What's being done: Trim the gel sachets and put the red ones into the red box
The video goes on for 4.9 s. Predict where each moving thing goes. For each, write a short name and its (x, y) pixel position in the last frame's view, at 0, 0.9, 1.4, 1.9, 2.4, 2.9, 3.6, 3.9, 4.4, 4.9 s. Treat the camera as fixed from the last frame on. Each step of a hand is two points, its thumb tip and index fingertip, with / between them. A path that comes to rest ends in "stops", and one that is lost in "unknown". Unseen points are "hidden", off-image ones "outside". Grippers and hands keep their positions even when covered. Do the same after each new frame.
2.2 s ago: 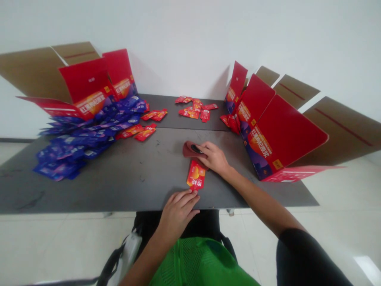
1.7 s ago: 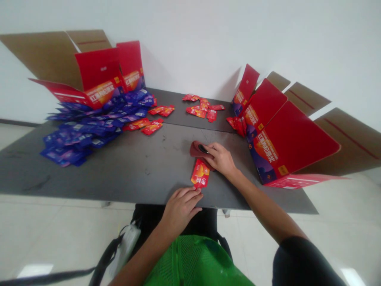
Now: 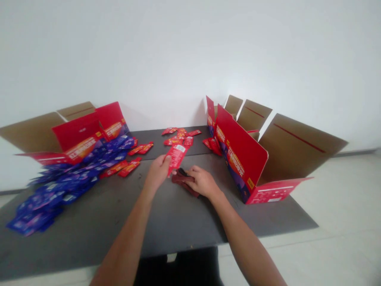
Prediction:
folded reddish-brown cloth: (185, 181) (192, 199) (181, 191) (171, 182) (177, 183) (177, 183) stops
red gel sachet: (129, 168) (129, 168) (129, 168) (129, 168) (129, 168) (132, 165) (131, 165) (131, 165) (131, 165) (141, 172)
right hand: (185, 180)/(182, 174) (183, 187)/(182, 185) unknown

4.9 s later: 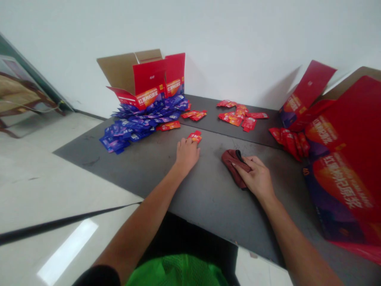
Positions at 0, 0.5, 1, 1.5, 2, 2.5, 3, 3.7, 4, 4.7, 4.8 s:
folded reddish-brown cloth: (235, 166) (238, 166) (239, 160) (198, 183) (198, 180) (203, 173) (205, 168) (209, 158) (204, 168) (210, 159) (199, 176)
red gel sachet: (194, 139) (209, 179) (209, 181) (213, 170) (212, 173) (207, 191) (208, 188) (210, 185) (208, 188) (209, 184) (205, 193)
left hand: (199, 149)/(197, 146) (218, 219)/(220, 198) (211, 224)/(211, 205) (210, 221)/(209, 204) (209, 234)/(210, 203) stops
right hand: (236, 164)/(235, 158) (240, 165)/(239, 157) (242, 161)/(242, 155) (203, 184)/(198, 174) (204, 181)/(200, 170) (206, 175)/(203, 166) (208, 172)/(204, 163) (211, 165)/(208, 155) (207, 173)/(204, 163) (213, 167)/(209, 156) (207, 181)/(202, 169)

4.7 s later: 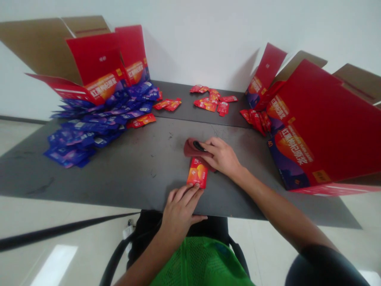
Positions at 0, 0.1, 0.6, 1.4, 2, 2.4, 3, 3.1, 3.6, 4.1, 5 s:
folded reddish-brown cloth: (196, 149) (189, 169) (214, 139) (226, 143) (225, 144) (223, 145) (198, 154) (201, 151) (198, 154) (196, 159) (197, 153)
red gel sachet: (198, 172) (196, 181) (199, 169) (204, 161) (199, 180) stops
left hand: (205, 215)/(202, 190) (205, 215)/(202, 190) (206, 195)/(202, 181) (212, 159)/(209, 154) (208, 213)/(213, 196) (211, 216)/(210, 200) (200, 215)/(204, 206) stops
right hand: (200, 156)/(195, 146) (197, 172)/(190, 161) (217, 141)/(214, 133) (229, 141)/(226, 136) (226, 142)/(224, 136) (225, 143)/(222, 138) (200, 158)/(196, 150) (202, 157)/(198, 147) (199, 163)/(194, 153) (200, 166)/(194, 156) (199, 160)/(195, 151)

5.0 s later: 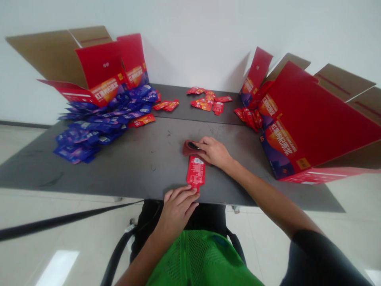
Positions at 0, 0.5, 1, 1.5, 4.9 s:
folded reddish-brown cloth: (193, 149) (193, 150) (192, 149) (193, 149) (208, 146)
left hand: (196, 203)/(200, 196) (196, 203)/(201, 196) (197, 203)/(201, 196) (198, 204)/(201, 197) (262, 114)/(258, 110)
right hand: (195, 155)/(192, 147) (195, 155)/(191, 147) (194, 155)/(191, 146) (196, 155)/(193, 147) (216, 150)/(213, 150)

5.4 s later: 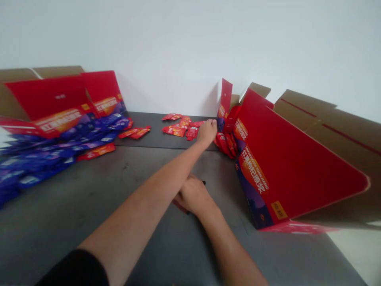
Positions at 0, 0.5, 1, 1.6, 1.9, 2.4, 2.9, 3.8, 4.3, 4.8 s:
folded reddish-brown cloth: (180, 203) (168, 191) (167, 190) (187, 177) (188, 175) (186, 175) (155, 193) (136, 223) (148, 201) (153, 193)
red gel sachet: (141, 133) (142, 131) (143, 131) (163, 163) (158, 206) (156, 215) (152, 221) (153, 213) (152, 225) (154, 222)
left hand: (213, 121)/(214, 126) (152, 137)/(146, 132) (152, 138)/(148, 133) (166, 175)/(164, 176) (163, 257)/(166, 223) outside/(151, 257) outside/(152, 256) stops
right hand: (172, 190)/(170, 187) (168, 191)/(163, 181) (168, 191)/(162, 183) (187, 174)/(184, 168) (187, 174)/(186, 166) (186, 172)/(186, 165) (156, 198)/(155, 185) (142, 221)/(138, 207) (150, 204)/(148, 192) (155, 199)/(152, 186)

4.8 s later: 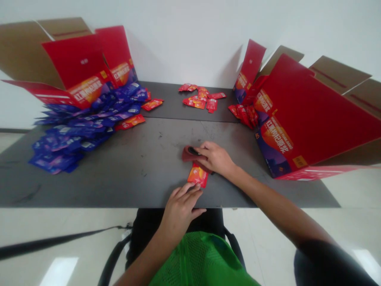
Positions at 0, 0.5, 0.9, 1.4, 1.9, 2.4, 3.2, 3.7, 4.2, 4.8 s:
folded reddish-brown cloth: (193, 155) (194, 152) (190, 168) (188, 176) (214, 136) (221, 137) (220, 138) (190, 170) (194, 164) (192, 177)
red gel sachet: (199, 174) (200, 172) (196, 180) (201, 160) (203, 165) (204, 164) (205, 168) (202, 183) (201, 179) (204, 162)
left hand: (204, 208)/(204, 193) (204, 208)/(204, 193) (204, 209)/(204, 193) (203, 208)/(203, 193) (208, 182)/(204, 176) (213, 161)/(207, 153) (212, 203)/(214, 188) (211, 211)/(211, 192) stops
right hand: (196, 159)/(192, 150) (196, 156)/(192, 148) (193, 172)/(187, 163) (193, 177)/(186, 168) (217, 137)/(215, 130) (223, 136)/(221, 128) (222, 137)/(220, 130) (197, 172)/(189, 163) (200, 167)/(193, 158) (198, 178)/(189, 169)

